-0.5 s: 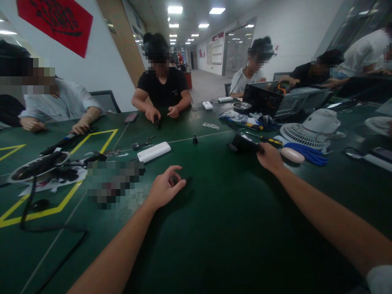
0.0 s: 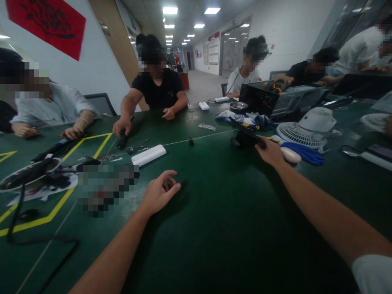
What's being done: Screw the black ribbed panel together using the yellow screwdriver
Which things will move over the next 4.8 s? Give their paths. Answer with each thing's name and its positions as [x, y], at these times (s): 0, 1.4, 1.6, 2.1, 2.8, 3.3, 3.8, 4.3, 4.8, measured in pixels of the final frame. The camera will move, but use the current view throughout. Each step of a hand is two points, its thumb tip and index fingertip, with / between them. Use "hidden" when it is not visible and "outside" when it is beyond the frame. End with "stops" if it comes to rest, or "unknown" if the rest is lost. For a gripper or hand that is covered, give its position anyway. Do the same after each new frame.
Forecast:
black ribbed panel: [250, 140] [252, 134] [247, 128] [172, 180] [176, 206] [174, 209] [175, 207] [178, 208] [179, 248]
small black plastic bracket: [236, 142] [219, 155] [219, 155] [219, 155] [220, 155] [244, 135] [239, 140] [228, 144] [181, 177]
left hand: [180, 184]/[177, 175] [180, 182]/[178, 178] [179, 181]/[177, 177] [149, 167]/[166, 166] [166, 185]/[168, 180] [164, 187]/[168, 181] [162, 188]/[167, 181] [163, 191]/[171, 181] [176, 222]/[193, 199]
right hand: [256, 145]/[256, 138] [258, 138]/[256, 138] [246, 141]/[245, 144] [189, 202]/[180, 184] [217, 159]/[221, 149] [239, 137]/[244, 135] [235, 142]/[238, 139] [224, 147]/[227, 146] [179, 180]/[178, 174]

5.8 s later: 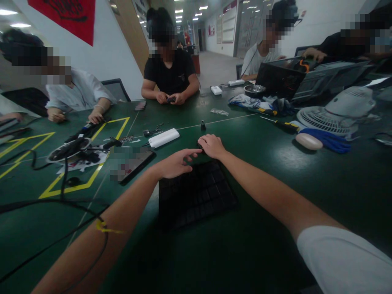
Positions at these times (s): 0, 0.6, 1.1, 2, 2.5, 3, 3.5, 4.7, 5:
black ribbed panel: [196, 194] [192, 193] [195, 195] [196, 196] [197, 195] [198, 195] [198, 188] [198, 187] [215, 171]
left hand: [194, 170]/[202, 153] [171, 161]/[168, 159] [174, 167]/[173, 166] [172, 169]/[174, 168] [174, 169]/[172, 171] [174, 169]/[171, 172] [215, 212]/[210, 170] [224, 212]/[217, 163] [225, 216]/[205, 145]
right hand: [199, 140]/[199, 143] [199, 142]/[199, 145] [200, 144]/[202, 145] [205, 143]/[200, 143] [210, 137]/[204, 137] [215, 135]/[210, 137] [217, 132]/[212, 133] [217, 135]/[214, 134] [218, 135]/[215, 134]

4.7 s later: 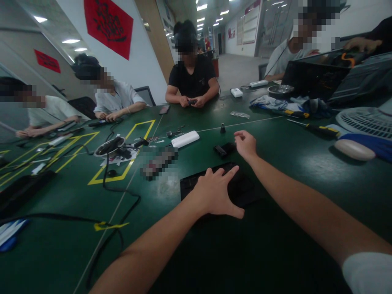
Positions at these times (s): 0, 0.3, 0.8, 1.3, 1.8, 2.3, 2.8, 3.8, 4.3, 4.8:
black ribbed panel: [217, 188] [237, 174] [206, 173] [206, 183] [207, 185] stops
small black plastic bracket: [225, 149] [225, 149] [225, 149] [225, 149] [225, 149] [224, 148] [206, 141] [180, 146] stops
left hand: [246, 217]/[238, 165] [249, 221]/[229, 146] [216, 204]/[202, 160] [179, 180]/[181, 182] [182, 192]/[177, 192] [225, 156]/[215, 146] [209, 145]/[205, 144] [182, 150]/[187, 145] [184, 146]/[186, 146] [191, 151]/[189, 148]

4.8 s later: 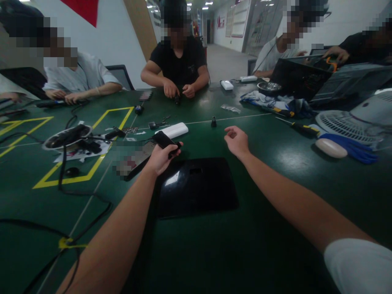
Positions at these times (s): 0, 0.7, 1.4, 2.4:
small black plastic bracket: [167, 143] [185, 157] [195, 161] [194, 169]
left hand: [179, 147]/[177, 143] [180, 163]/[180, 156] [195, 169]/[199, 159] [192, 183]/[202, 163]

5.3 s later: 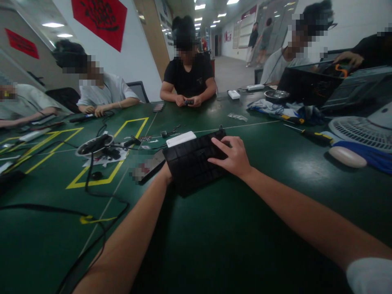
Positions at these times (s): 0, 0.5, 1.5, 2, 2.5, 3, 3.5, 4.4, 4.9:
yellow and black screwdriver: [311, 136] [311, 136] [311, 136] [311, 136] [311, 136] [311, 136] [309, 130] [282, 140] [248, 118]
left hand: [188, 151]/[188, 154] [166, 151]/[179, 150] [188, 162]/[186, 157] [188, 162]/[186, 157] [188, 163]/[186, 157] [188, 163]/[181, 153] stops
right hand: [209, 158]/[209, 141] [217, 151]/[211, 139] [203, 153]/[194, 147] [204, 153]/[195, 148] [202, 152]/[199, 147] [238, 136]/[237, 135] [298, 136]/[305, 127] [281, 141]/[283, 140] [252, 123]/[251, 115]

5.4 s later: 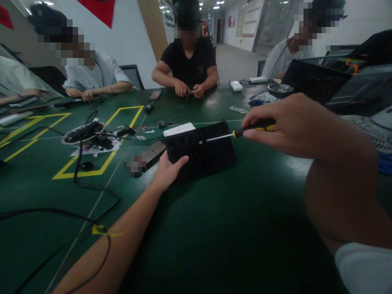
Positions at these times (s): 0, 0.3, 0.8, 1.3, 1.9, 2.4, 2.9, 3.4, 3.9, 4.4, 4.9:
yellow and black screwdriver: [245, 131] [239, 132] [233, 132] [231, 135] [231, 133] [232, 132] [232, 131] [230, 133] [230, 133] stops
right hand: [242, 135]/[241, 133] [235, 138]/[235, 137] [232, 137]/[229, 138] [232, 135]/[227, 137] [232, 135]/[227, 136] [233, 135]/[227, 136] [232, 135]/[225, 137] [233, 135]/[225, 136] [232, 135]/[225, 137] [231, 136]/[228, 138] [237, 138]/[230, 136]

